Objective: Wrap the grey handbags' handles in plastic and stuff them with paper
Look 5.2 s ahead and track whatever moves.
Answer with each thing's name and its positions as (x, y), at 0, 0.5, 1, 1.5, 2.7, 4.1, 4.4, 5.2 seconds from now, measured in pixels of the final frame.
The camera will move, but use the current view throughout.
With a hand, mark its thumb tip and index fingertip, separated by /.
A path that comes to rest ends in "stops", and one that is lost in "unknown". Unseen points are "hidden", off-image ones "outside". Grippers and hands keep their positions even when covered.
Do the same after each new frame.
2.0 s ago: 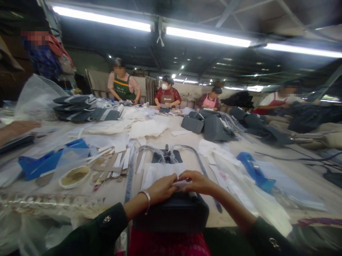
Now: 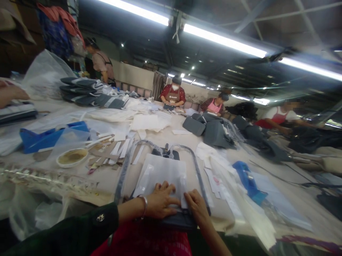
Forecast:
grey handbag with plastic-wrapped straps: (163, 189) (163, 189) (163, 189) (160, 198) (158, 219) (168, 200) (171, 202) (174, 208)
small white foam strip: (184, 193) (183, 201) (181, 218) (184, 215) stops
left hand: (177, 214)/(182, 208) (161, 198)/(165, 186) (163, 207)/(168, 194) (167, 204)/(172, 182) (181, 151)/(182, 143) (167, 158)/(171, 157) (164, 159)/(170, 156) (167, 174)/(168, 162)
right hand: (185, 192)/(188, 202) (184, 198)/(185, 187) (181, 219)/(184, 201) (199, 173)/(201, 168) (256, 164)/(250, 162) (170, 164)/(162, 173) (167, 170)/(163, 174) (168, 174)/(167, 178)

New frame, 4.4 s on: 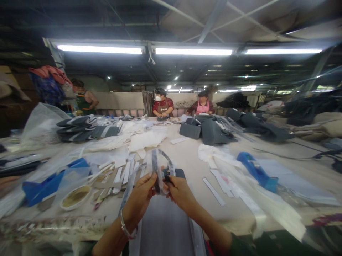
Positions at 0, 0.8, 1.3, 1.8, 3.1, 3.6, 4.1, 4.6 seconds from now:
grey handbag with plastic-wrapped straps: (166, 213) (165, 217) (161, 218) (162, 218) (168, 232) (170, 230) (167, 225) (164, 222)
left hand: (159, 173)/(166, 169) (165, 187)/(165, 175) (162, 180)/(170, 177) (167, 190)/(172, 183) (172, 202)/(180, 206) (174, 197)/(181, 203) (174, 193)/(179, 195) (173, 189)/(178, 191)
right hand: (167, 183)/(164, 188) (167, 187)/(166, 192) (170, 201)/(166, 207) (167, 209)/(166, 211) (171, 239)/(167, 233) (176, 233)/(169, 225) (176, 223)/(170, 212) (173, 219)/(169, 214)

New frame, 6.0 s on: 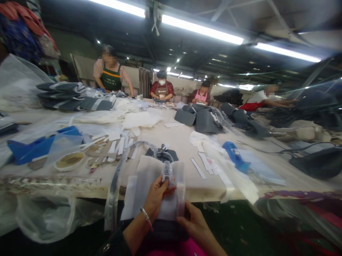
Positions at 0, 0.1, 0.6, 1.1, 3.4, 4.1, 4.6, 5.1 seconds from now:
grey handbag with plastic-wrapped straps: (157, 195) (157, 195) (155, 194) (156, 194) hidden hidden (153, 189) (155, 189)
small white foam strip: (181, 201) (183, 203) (178, 191) (175, 188) hidden hidden (174, 191) (173, 192)
white cardboard strip: hidden hidden hidden hidden (204, 163) (203, 162) (203, 151) (198, 158)
left hand: (172, 179)/(171, 177) (172, 179)/(171, 177) (176, 189)/(178, 187) (178, 196)/(178, 189) unknown
right hand: (179, 215)/(176, 207) (181, 216)/(177, 213) (178, 207)/(176, 205) (176, 205)/(179, 200) (196, 155)/(195, 152) (195, 154)/(196, 154) (204, 149)/(204, 150) (204, 161)/(205, 158)

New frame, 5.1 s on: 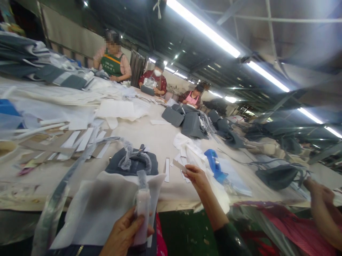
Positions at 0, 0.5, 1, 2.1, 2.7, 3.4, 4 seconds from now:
grey handbag with plastic-wrapped straps: (118, 206) (118, 206) (114, 214) (111, 217) (110, 217) (103, 222) (104, 223)
small white foam strip: (142, 215) (142, 214) (141, 213) (138, 216) (139, 215) (135, 232) (136, 232)
white cardboard strip: (180, 166) (181, 166) (167, 198) (152, 203) (156, 210) (139, 214) (133, 211)
left hand: (147, 212)/(149, 212) (147, 211)/(150, 210) (147, 210)/(149, 206) (143, 212)/(142, 214) (143, 212)/(145, 212) (143, 215)/(145, 210) (141, 211)/(142, 213)
right hand: (186, 170)/(186, 167) (182, 173)/(182, 169) (173, 193)/(174, 192) (148, 204)/(150, 204) (159, 216)/(155, 209) (141, 205)/(137, 210) (138, 210)/(132, 209)

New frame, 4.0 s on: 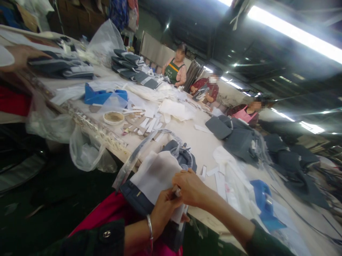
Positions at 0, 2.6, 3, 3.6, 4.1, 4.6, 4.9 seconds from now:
grey handbag with plastic-wrapped straps: (159, 188) hidden (166, 184) (162, 188) stops
small white foam strip: (179, 210) hidden (210, 205) (190, 206) (185, 206) (194, 203) (194, 200)
white cardboard strip: (177, 193) hidden (208, 193) (196, 190) (193, 191) (196, 192) (197, 191)
right hand: (182, 194)/(177, 191) (291, 224)/(291, 226) (252, 211)/(254, 222) (188, 198)/(183, 202) (188, 199)/(186, 204) (199, 208)/(197, 202) (189, 200)/(192, 192)

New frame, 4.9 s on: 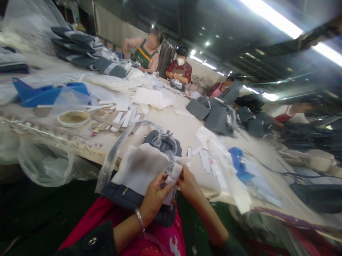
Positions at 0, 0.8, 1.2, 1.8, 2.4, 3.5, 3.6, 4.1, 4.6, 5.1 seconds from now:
grey handbag with plastic-wrapped straps: (147, 176) (146, 176) (150, 177) (157, 182) (156, 184) (158, 176) (157, 175) (158, 175) (164, 173) (169, 180)
white foam sheet: (142, 171) (142, 171) (149, 177) (155, 186) (160, 180) (153, 186) (154, 186) (154, 185) (159, 186) (159, 186)
left hand: (176, 183)/(172, 180) (176, 184)/(176, 175) (114, 164)/(119, 167) (122, 200)/(129, 188) (132, 178)/(131, 177) (130, 171)/(128, 174) (111, 181)/(105, 176) (102, 170)/(101, 175) (164, 110)/(160, 116) (171, 141)/(170, 147)
right hand: (176, 181)/(178, 173) (166, 179)/(171, 167) (182, 190)/(172, 192) (192, 193)/(188, 196) (143, 208)/(132, 202) (154, 172)/(145, 155) (154, 172)/(145, 155) (154, 171)/(144, 157) (131, 168)/(128, 164) (181, 109)/(179, 115)

